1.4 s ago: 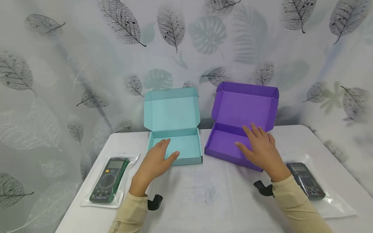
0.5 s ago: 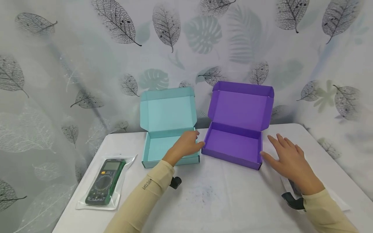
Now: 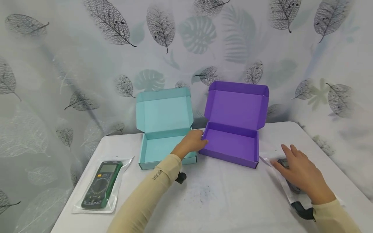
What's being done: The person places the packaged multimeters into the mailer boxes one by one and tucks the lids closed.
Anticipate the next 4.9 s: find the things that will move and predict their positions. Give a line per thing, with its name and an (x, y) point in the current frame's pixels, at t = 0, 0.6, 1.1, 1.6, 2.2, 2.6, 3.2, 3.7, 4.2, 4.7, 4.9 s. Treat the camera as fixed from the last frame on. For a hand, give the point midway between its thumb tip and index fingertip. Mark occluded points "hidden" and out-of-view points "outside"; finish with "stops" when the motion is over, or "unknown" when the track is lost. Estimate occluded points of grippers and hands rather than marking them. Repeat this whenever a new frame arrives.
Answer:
purple mailer box: (234, 127) (233, 127) (233, 128) (233, 129) (233, 130) (232, 130) (231, 130) (231, 135) stops
bagged black multimeter: (294, 180) (293, 176) (293, 176) (295, 176) (300, 166) (286, 149) (262, 144) (243, 144) (233, 151) (231, 154) (231, 156)
left hand: (207, 140) (204, 142) (204, 145) (204, 146) (204, 149) (203, 149) (203, 153) (203, 162) (204, 169) (204, 173) (205, 173)
right hand: (280, 154) (288, 165) (291, 166) (294, 167) (300, 157) (283, 142) (257, 138) (240, 140) (229, 148) (227, 152) (227, 154)

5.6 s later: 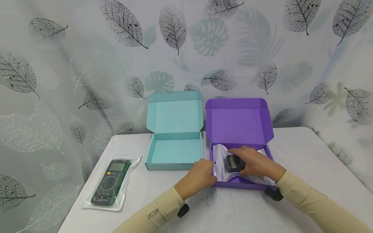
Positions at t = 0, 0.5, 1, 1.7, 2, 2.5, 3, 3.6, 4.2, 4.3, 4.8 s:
left hand: (213, 177) (213, 160) (208, 135) (210, 132) (211, 133) (213, 134) (213, 134) (213, 131) stops
right hand: (236, 163) (236, 164) (236, 164) (272, 122) (269, 127) (269, 127) (270, 129) (272, 131) (275, 134) stops

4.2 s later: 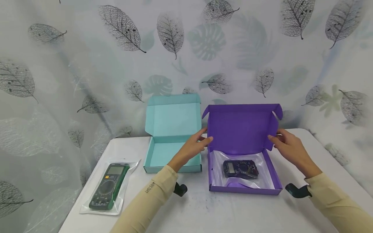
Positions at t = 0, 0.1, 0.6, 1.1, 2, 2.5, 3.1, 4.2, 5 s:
purple mailer box: (241, 148) (241, 148) (241, 150) (242, 152) (243, 154) (243, 154) (244, 156) (245, 161) (245, 167)
left hand: (212, 133) (212, 132) (210, 131) (211, 135) (211, 138) (212, 139) (212, 143) (209, 152) (211, 165)
right hand: (272, 136) (271, 135) (273, 137) (274, 138) (275, 146) (274, 146) (275, 148) (272, 156) (282, 163)

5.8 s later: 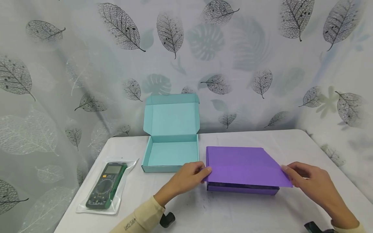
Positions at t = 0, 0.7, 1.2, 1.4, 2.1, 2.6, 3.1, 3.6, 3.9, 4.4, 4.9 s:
left hand: (209, 174) (209, 177) (212, 181) (212, 183) (214, 187) (213, 189) (212, 189) (213, 188) (213, 188) (216, 181) (218, 181)
right hand: (284, 169) (283, 177) (281, 183) (280, 184) (283, 186) (281, 187) (280, 187) (278, 188) (277, 187) (271, 183) (267, 186)

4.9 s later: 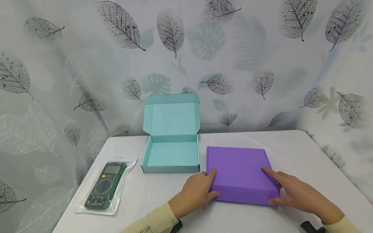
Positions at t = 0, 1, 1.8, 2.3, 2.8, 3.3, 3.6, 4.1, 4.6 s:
left hand: (218, 182) (217, 181) (215, 180) (214, 179) (214, 179) (212, 182) (201, 178) (172, 170) (128, 175)
right hand: (267, 187) (268, 185) (269, 185) (270, 185) (269, 184) (267, 181) (253, 166) (215, 148) (200, 139)

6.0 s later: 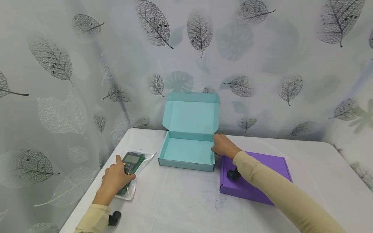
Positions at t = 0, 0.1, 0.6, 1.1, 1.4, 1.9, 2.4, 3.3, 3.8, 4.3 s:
teal mailer box: (190, 133) (190, 133) (190, 133) (190, 133) (190, 134) (190, 136) (189, 142) (188, 146) stops
bagged green multimeter: (125, 173) (124, 173) (125, 170) (139, 158) (148, 155) (158, 153) (166, 155) (178, 160) (181, 162) (182, 164)
left hand: (127, 166) (127, 166) (125, 164) (138, 152) (148, 149) (158, 147) (166, 149) (180, 156) (184, 158) (186, 159)
right hand: (215, 147) (215, 147) (216, 147) (216, 148) (217, 148) (217, 151) (218, 156) (220, 163) stops

